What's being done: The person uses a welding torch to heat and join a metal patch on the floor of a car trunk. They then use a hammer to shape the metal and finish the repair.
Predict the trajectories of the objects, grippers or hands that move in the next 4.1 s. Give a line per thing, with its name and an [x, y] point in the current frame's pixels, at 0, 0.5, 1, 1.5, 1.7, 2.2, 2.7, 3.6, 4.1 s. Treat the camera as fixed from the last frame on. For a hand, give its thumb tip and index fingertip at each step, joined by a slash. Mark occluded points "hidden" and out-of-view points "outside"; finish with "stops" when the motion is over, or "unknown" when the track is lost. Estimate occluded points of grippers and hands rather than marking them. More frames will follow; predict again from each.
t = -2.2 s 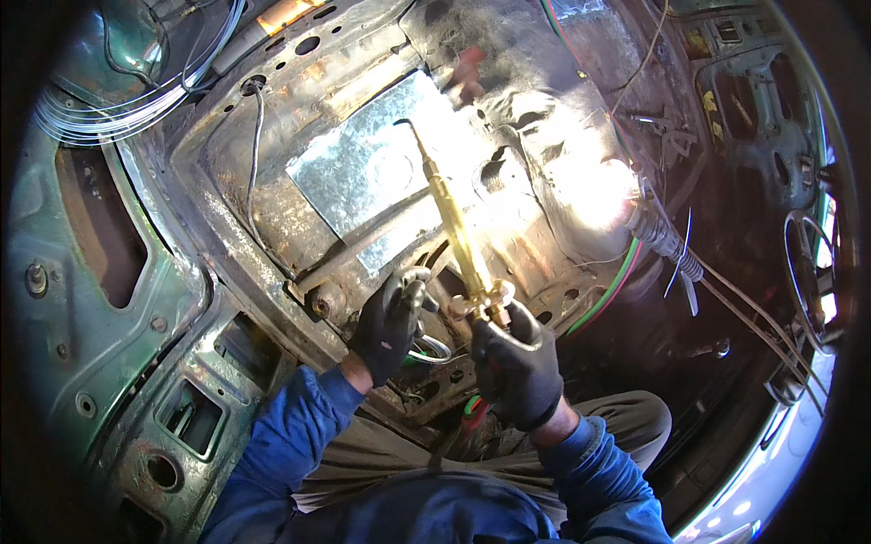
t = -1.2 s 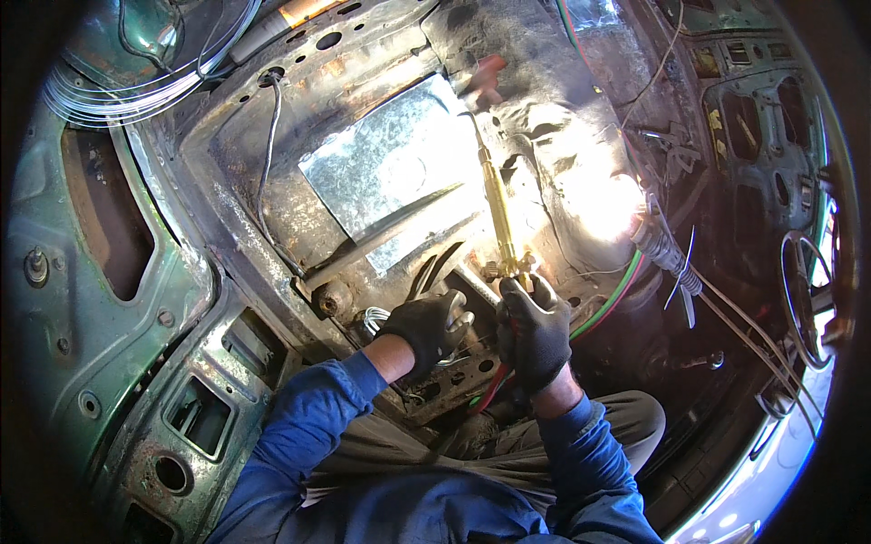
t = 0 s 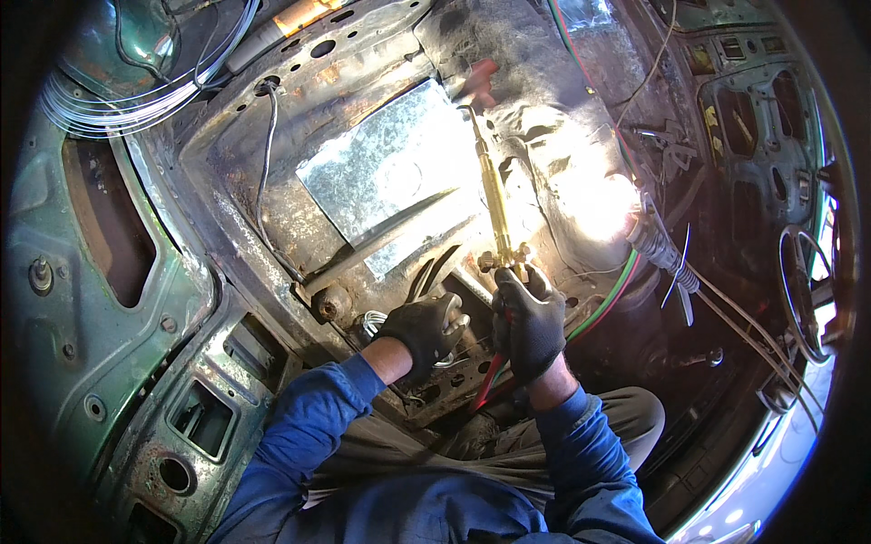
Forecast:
brass welding torch: [497, 211] [500, 216] [500, 222] [495, 212] [498, 208] [495, 212] [493, 216] [496, 229] [490, 215]
left hand: [464, 323]/[451, 307] [463, 324]/[452, 308] [463, 325]/[452, 309] [463, 323]/[450, 310] [464, 322]/[452, 309] [463, 323]/[452, 307] [463, 325]/[450, 310] [466, 285]/[463, 266] [473, 277]/[474, 262]

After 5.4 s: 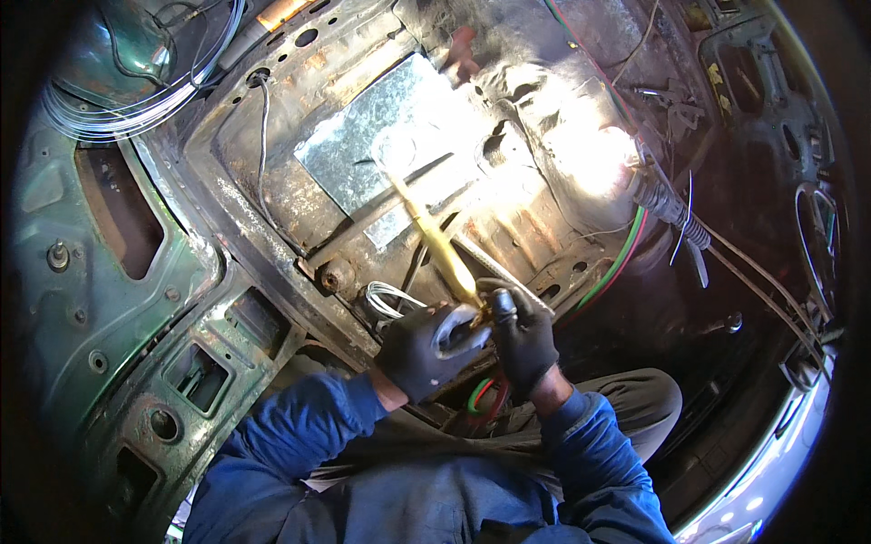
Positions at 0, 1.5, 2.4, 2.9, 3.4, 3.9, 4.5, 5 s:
brass welding torch: [438, 248] [436, 272] stops
metal-handled hammer: [490, 265] [509, 180] [477, 99] [461, 115] [425, 148] [507, 101] [465, 115] [493, 112]
long steel chisel bar: [376, 216] [402, 123] [396, 119] [396, 115] [375, 131] [397, 117] [398, 119] [390, 120]
left hand: [476, 338]/[471, 317] [381, 149]/[371, 139] [373, 140]/[366, 132] [373, 142]/[365, 132] [352, 157]/[351, 148] [379, 143]/[367, 134] [373, 145]/[367, 135] [351, 153]/[352, 141]
right hand: [495, 296]/[483, 288] [516, 216]/[521, 197] [481, 145]/[486, 116] [469, 150]/[477, 125] [437, 197]/[442, 161] [503, 144]/[517, 128] [461, 158]/[472, 137] [491, 157]/[497, 142]

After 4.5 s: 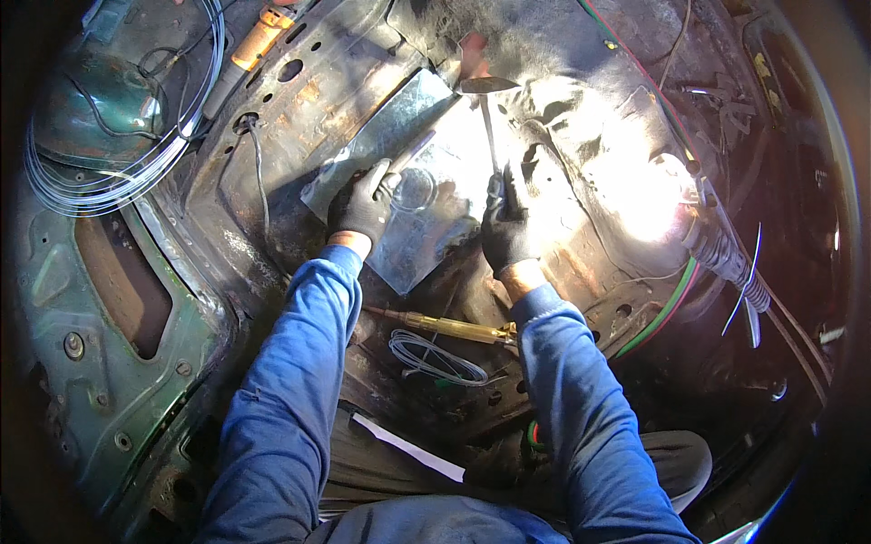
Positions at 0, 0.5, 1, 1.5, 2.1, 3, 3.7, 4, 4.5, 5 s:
metal-handled hammer: [490, 136] [521, 133] [502, 100] [499, 127] [490, 139] [481, 135] [503, 127] [495, 133] [483, 150] [493, 150]
left hand: [388, 179]/[382, 166] [366, 188]/[367, 173] [395, 181]/[387, 174] [391, 185]/[391, 172] [391, 188]/[387, 174] [384, 182]/[378, 170] [393, 183]/[388, 173] [389, 187]/[384, 174] [383, 194]/[380, 183] [392, 185]/[380, 179]
right hand: [487, 189]/[499, 162] [521, 190]/[528, 169] [519, 159]/[529, 119] [513, 173]/[515, 140] [514, 178]/[517, 149] [497, 188]/[503, 163] [512, 175]/[515, 152] [504, 171]/[508, 145] [510, 198]/[512, 168] [520, 204]/[523, 181]

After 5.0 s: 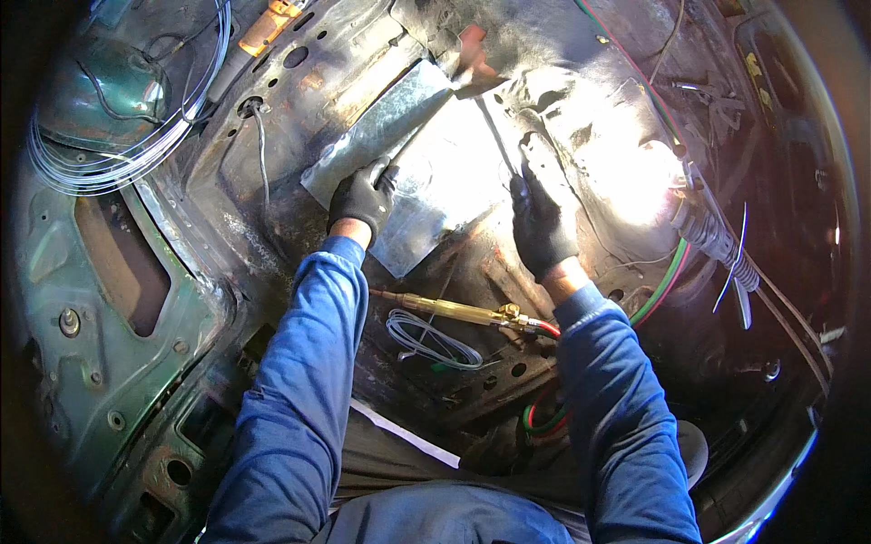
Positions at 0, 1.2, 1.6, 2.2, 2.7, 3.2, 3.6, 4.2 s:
metal-handled hammer: [498, 139] [561, 256] [562, 262] [556, 267] [534, 193] [516, 115] [513, 114] [566, 260]
long steel chisel bar: [408, 144] [425, 228] [436, 231] stops
left hand: [399, 170]/[387, 164] [398, 282]/[387, 247] [404, 285]/[389, 252] [388, 278]/[390, 245] [391, 280]/[390, 246] [392, 290]/[390, 247] [391, 284]/[392, 247] [393, 268]/[394, 243]
right hand: [523, 190]/[526, 170] [576, 305]/[581, 280] [579, 288]/[576, 263] [558, 303]/[565, 282] [549, 251]/[536, 216] [526, 166]/[521, 147] [521, 160]/[519, 132] [587, 296]/[582, 271]

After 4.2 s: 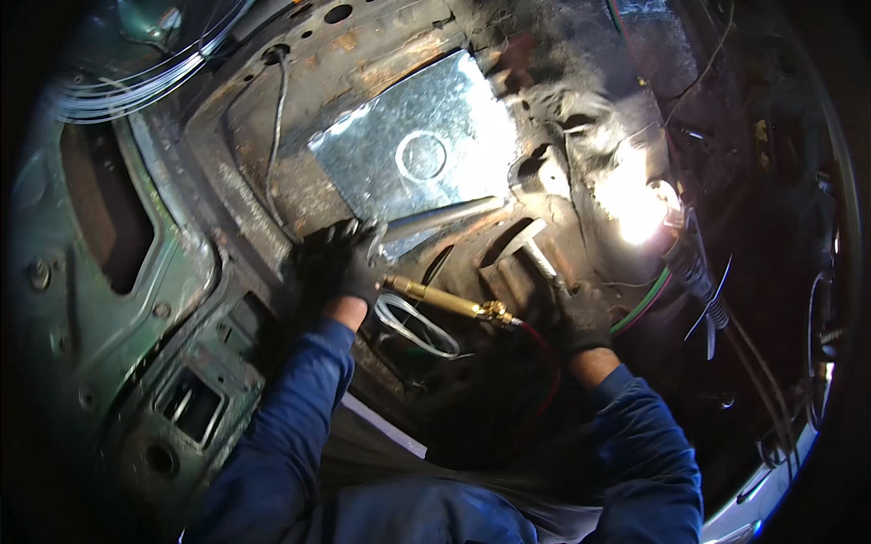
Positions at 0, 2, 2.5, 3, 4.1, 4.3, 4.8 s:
right hand: [560, 302]/[559, 277] [553, 305]/[545, 304] [553, 305]/[561, 291] [464, 399]/[450, 376] unknown

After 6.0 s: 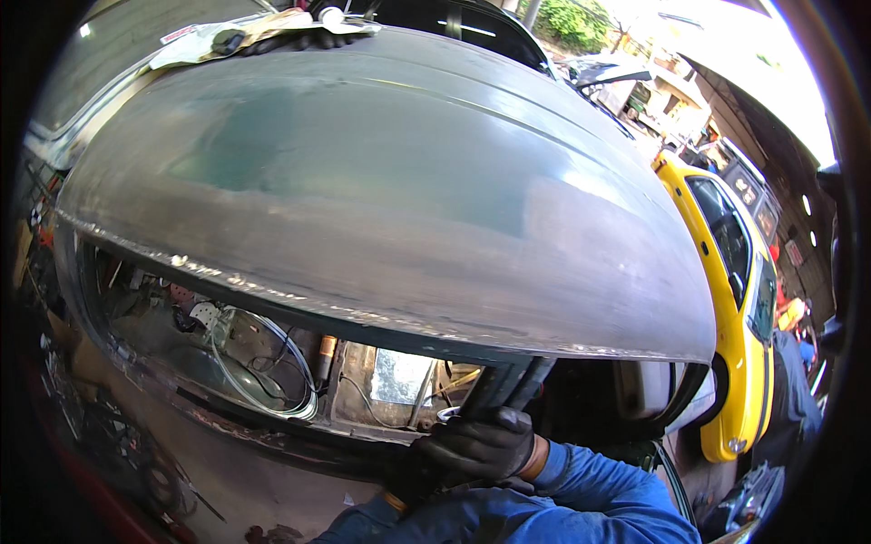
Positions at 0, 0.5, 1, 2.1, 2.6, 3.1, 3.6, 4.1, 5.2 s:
left hand: [459, 463]/[457, 440] [459, 468]/[449, 438] [441, 447]/[431, 428] outside outside outside [302, 533]/[303, 528] [278, 530]/[280, 526] [228, 483]/[230, 480]
right hand: [449, 453]/[425, 440] [453, 470]/[426, 439] [424, 453]/[394, 429] [434, 412]/[422, 395] [422, 529]/[420, 516] outside outside [471, 538]/[473, 533] unknown

